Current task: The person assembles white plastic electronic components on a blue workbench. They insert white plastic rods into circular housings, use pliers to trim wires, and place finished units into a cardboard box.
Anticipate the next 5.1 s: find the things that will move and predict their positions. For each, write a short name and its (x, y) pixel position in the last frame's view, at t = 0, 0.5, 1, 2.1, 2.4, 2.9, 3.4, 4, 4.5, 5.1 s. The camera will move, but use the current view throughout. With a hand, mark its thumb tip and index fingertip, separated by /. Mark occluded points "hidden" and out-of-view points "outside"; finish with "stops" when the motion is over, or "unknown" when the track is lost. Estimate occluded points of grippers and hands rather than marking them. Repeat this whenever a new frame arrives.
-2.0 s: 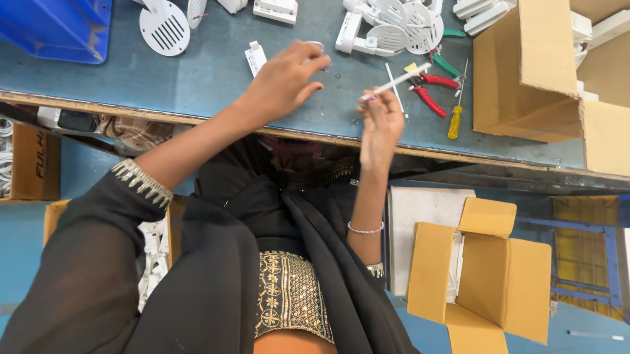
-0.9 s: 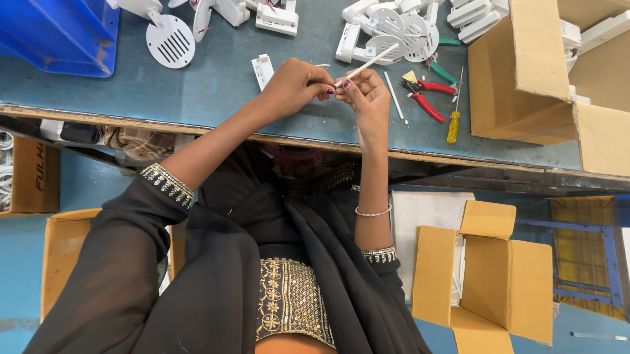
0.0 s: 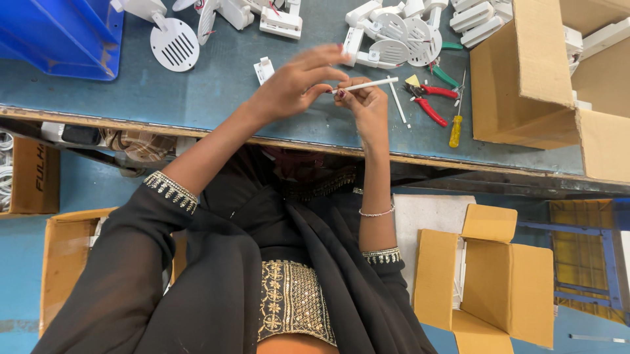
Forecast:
white housing with round slotted disc: (289, 74) (297, 85) (299, 85) (298, 85) (299, 83) (301, 81) (301, 80) (300, 80) outside outside
thin white plastic rod: (365, 85) (367, 82) (355, 77) (334, 78) (334, 75) (330, 81) (323, 78) (322, 84) outside hidden
thin white plastic rod: (398, 100) (398, 100) (398, 100) (398, 100) (398, 100) (398, 100) (398, 100) (398, 100) (405, 100) (427, 99)
left hand: (329, 91)/(345, 73) (318, 88)/(335, 67) (319, 84)/(333, 59) (317, 61)/(326, 57) (318, 60)/(326, 57) (318, 60)/(325, 58) (317, 58)/(326, 58) (320, 64)/(325, 59) outside (349, 6)/outside
right hand: (342, 89)/(341, 85) (343, 86)/(343, 80) (330, 80)/(328, 83) (319, 75)/(316, 83) (326, 76)/(322, 76) (321, 80)/(318, 79) (309, 79)/(310, 90) (321, 79)/(319, 79) (400, 110)/(410, 110) (422, 113)/(422, 112)

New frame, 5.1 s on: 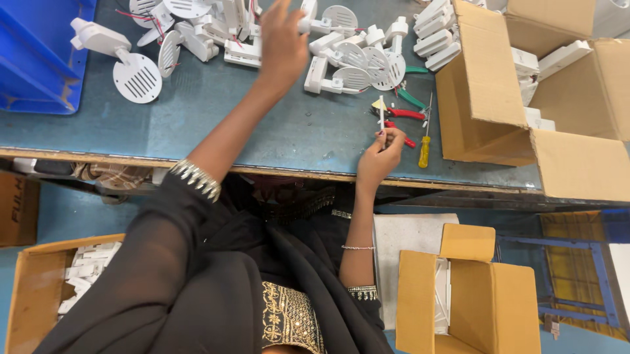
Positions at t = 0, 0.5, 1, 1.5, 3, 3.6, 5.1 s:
thin white plastic rod: (382, 120) (376, 122) (393, 125) (399, 131) (334, 112) (333, 109) (323, 115)
white housing with round slotted disc: (246, 45) (245, 83) (241, 84) (246, 80) (251, 106) stops
left hand: (305, 38)/(305, 17) (257, 106)/(248, 97) (273, 94)/(266, 75) (275, 80)/(273, 73) (286, 104)/(289, 103) (291, 109)/(292, 108) (290, 111)/(289, 111)
right hand: (382, 133)/(383, 132) (378, 135)/(381, 127) (383, 139)/(388, 129) (384, 136)/(391, 130) (325, 119)/(326, 114) (323, 107)/(325, 105) (314, 109)/(309, 112)

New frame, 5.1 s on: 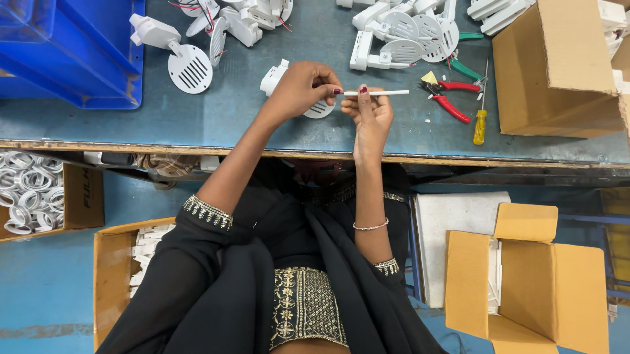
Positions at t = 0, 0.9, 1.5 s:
thin white plastic rod: (376, 93) (371, 91) (350, 72)
left hand: (339, 91)/(337, 91) (335, 73)/(339, 76) (335, 66)/(335, 89)
right hand: (364, 88)/(358, 91) (350, 88)/(348, 90) (333, 80)/(331, 85)

